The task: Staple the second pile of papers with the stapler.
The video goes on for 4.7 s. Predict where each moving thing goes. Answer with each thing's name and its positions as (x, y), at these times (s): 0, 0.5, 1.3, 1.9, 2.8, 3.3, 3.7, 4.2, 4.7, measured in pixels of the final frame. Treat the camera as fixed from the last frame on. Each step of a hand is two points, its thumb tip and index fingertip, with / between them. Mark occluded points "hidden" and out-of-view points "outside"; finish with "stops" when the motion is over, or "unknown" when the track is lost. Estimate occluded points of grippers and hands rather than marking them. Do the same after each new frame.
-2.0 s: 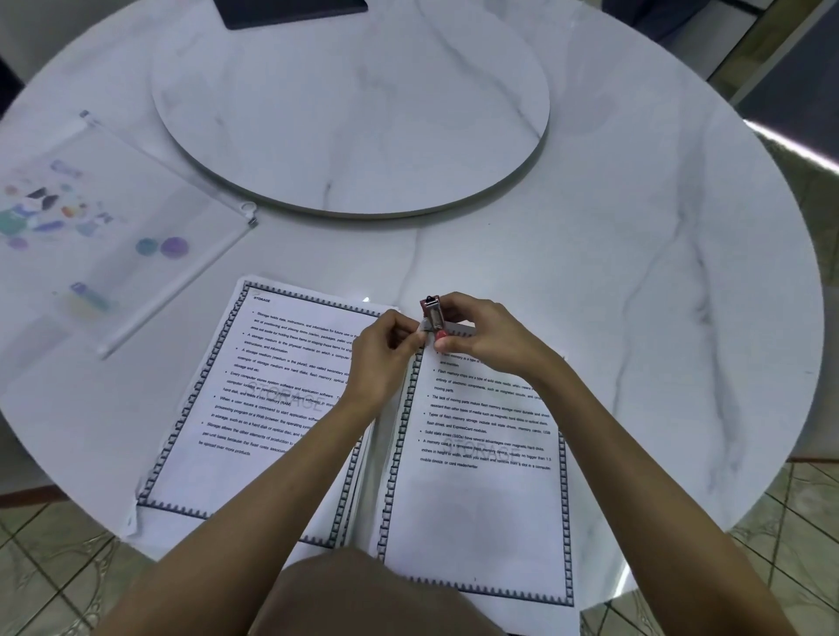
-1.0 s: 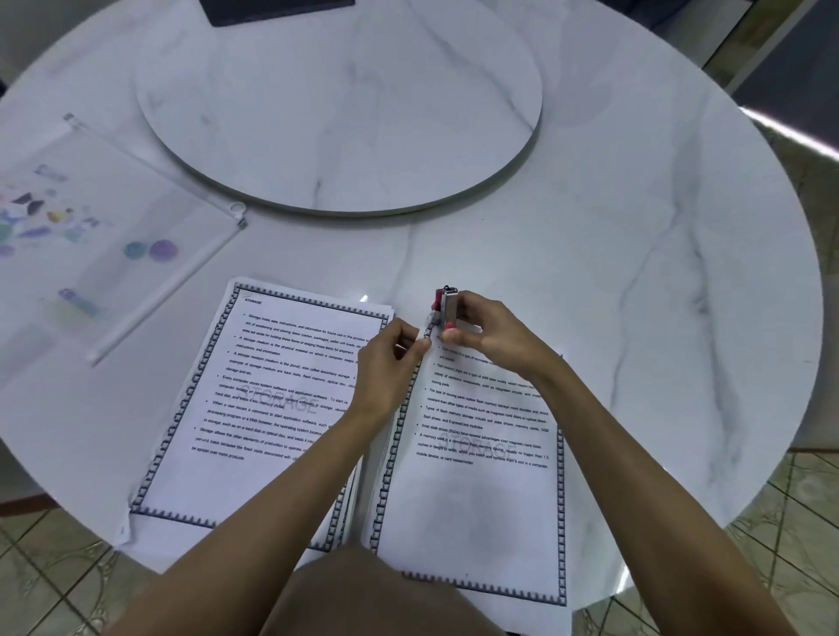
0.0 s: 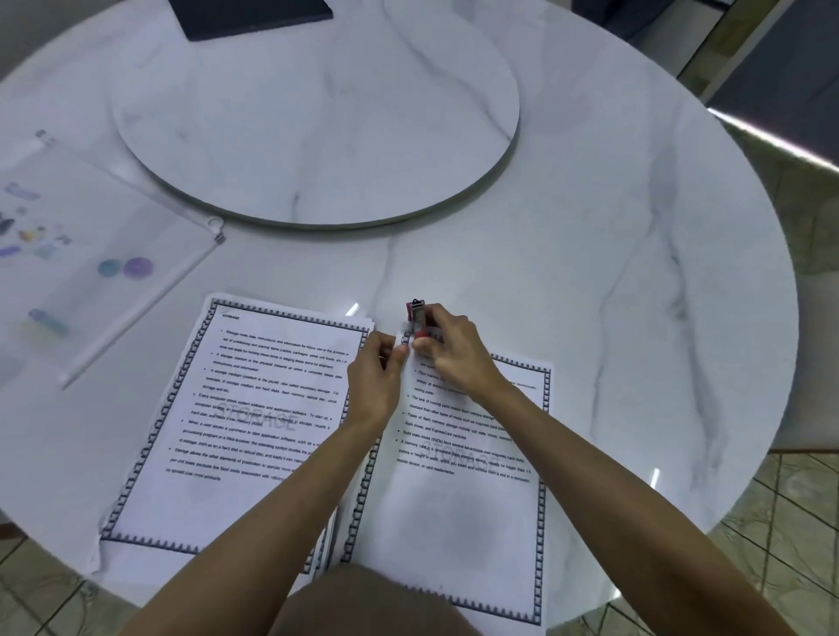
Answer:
small red stapler: (418, 320) (416, 324) (466, 310) (561, 365) (568, 370) stops
pile of printed papers headed Flash Memory: (455, 472) (451, 470) (452, 464) (452, 470) (358, 438) (265, 434) (256, 434) (214, 363) (241, 303)
left hand: (401, 338)/(397, 345) (401, 339)/(396, 348) (394, 343)/(392, 350) (388, 407)/(394, 411) (265, 386)/(279, 357) (176, 381)/(180, 356) (170, 372)/(179, 344) (132, 266)/(151, 282) (149, 287)/(178, 266)
right hand: (415, 339)/(409, 323) (400, 348)/(399, 326) (443, 335)/(451, 308) (555, 384)/(570, 364) (448, 394)/(442, 406) (358, 403)/(359, 394) (335, 406)/(362, 398) (323, 325)/(324, 311) (305, 337)/(312, 317)

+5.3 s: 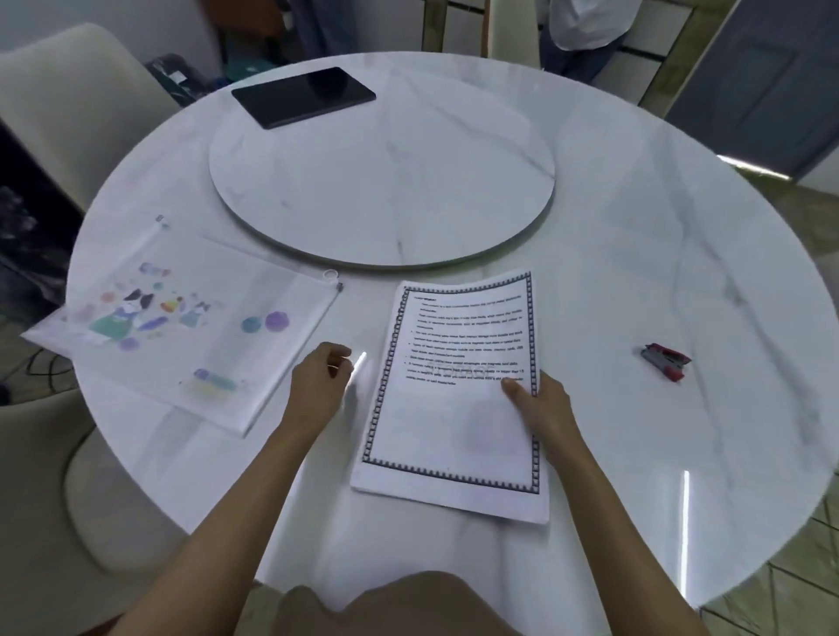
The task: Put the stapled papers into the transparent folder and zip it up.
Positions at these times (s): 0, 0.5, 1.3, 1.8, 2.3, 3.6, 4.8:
pile of printed papers headed Flash Memory: (461, 387) (475, 389) (466, 387) (466, 387) (466, 387) (475, 389) (485, 393)
transparent zip folder with cartoon print: (190, 325) (190, 325) (197, 327) (215, 358) (216, 376) (295, 386) (295, 386)
left hand: (346, 359)/(349, 351) (266, 374)/(268, 358) (169, 404)/(153, 403) (136, 435)/(109, 425) (113, 478)/(96, 442) (434, 355)/(408, 347) (422, 352)/(428, 332)
right hand: (505, 376)/(507, 365) (539, 334)/(543, 326) (316, 305)/(309, 278) (313, 329)/(317, 319) (341, 378)/(344, 376) (549, 385)/(551, 383) (561, 377)/(553, 381)

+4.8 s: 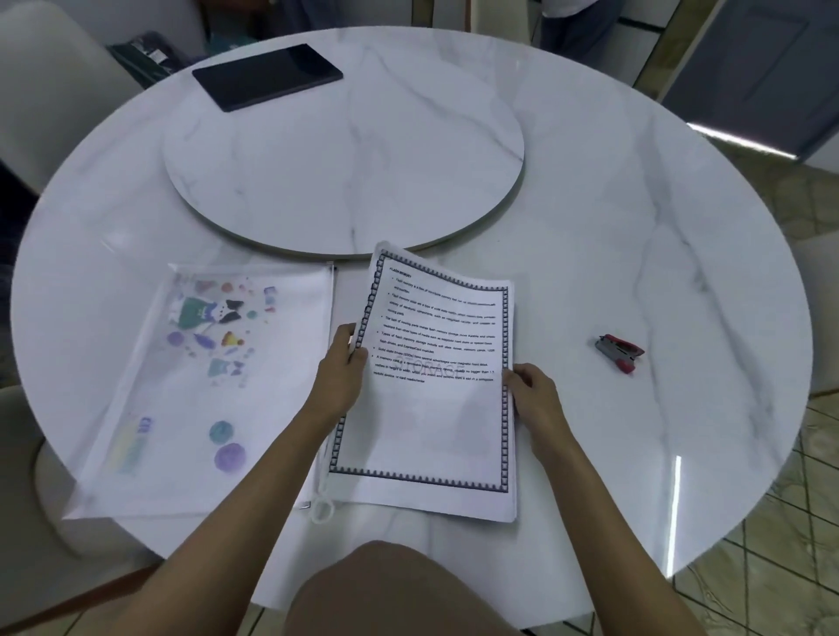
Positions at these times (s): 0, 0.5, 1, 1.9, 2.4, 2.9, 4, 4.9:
pile of printed papers headed Flash Memory: (429, 386) (433, 360) (467, 380) (417, 369) (408, 380) (391, 394) (356, 427) (327, 409)
transparent zip folder with cartoon print: (216, 383) (216, 383) (215, 389) (196, 409) (172, 423) (182, 424) (237, 430) (302, 416)
left hand: (360, 345)/(369, 324) (345, 332)/(353, 325) (329, 412)/(281, 377) (277, 405)/(278, 392) (258, 411)/(272, 411) (294, 412)/(294, 386) (142, 437)/(127, 412) (189, 436)/(190, 415)
right hand: (505, 370)/(497, 374) (500, 343)/(485, 336) (532, 359)/(534, 383) (486, 375)/(479, 368) (471, 390)/(465, 384) (441, 401)/(434, 395) (420, 409)/(412, 398) (407, 393)/(390, 385)

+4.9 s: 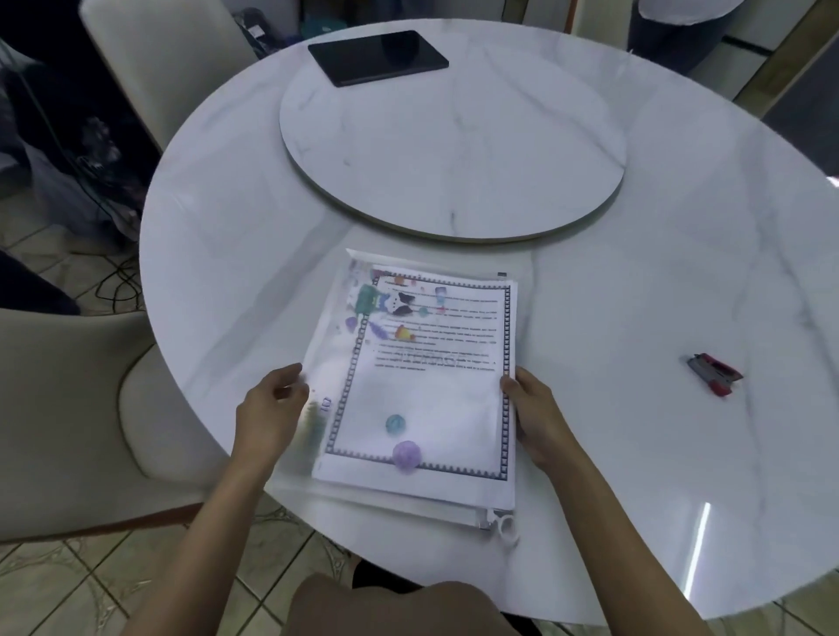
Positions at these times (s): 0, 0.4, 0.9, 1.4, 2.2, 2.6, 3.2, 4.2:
small red stapler: (714, 374) (714, 374) (714, 374) (714, 374) (714, 374) (714, 374) (714, 374) (702, 360)
pile of printed papers headed Flash Memory: (425, 378) (414, 366) (423, 367) (423, 367) (425, 362) (433, 378) (460, 375) (491, 376)
transparent zip folder with cartoon print: (400, 380) (405, 373) (418, 370) (415, 371) (421, 367) (431, 384) (458, 380) (489, 381)
left hand: (299, 380)/(296, 362) (314, 380)/(308, 360) (363, 393)/(362, 366) (504, 504)/(504, 491) (519, 464)/(508, 474) (539, 483)/(533, 489) (567, 491)/(562, 498) (553, 462)/(557, 442)
right hand: (501, 376)/(484, 366) (493, 365)/(467, 367) (537, 398)/(526, 391) (534, 473)/(529, 459) (525, 437)/(540, 468) (528, 364)/(534, 386) (557, 305)/(556, 326) (687, 364)/(690, 340)

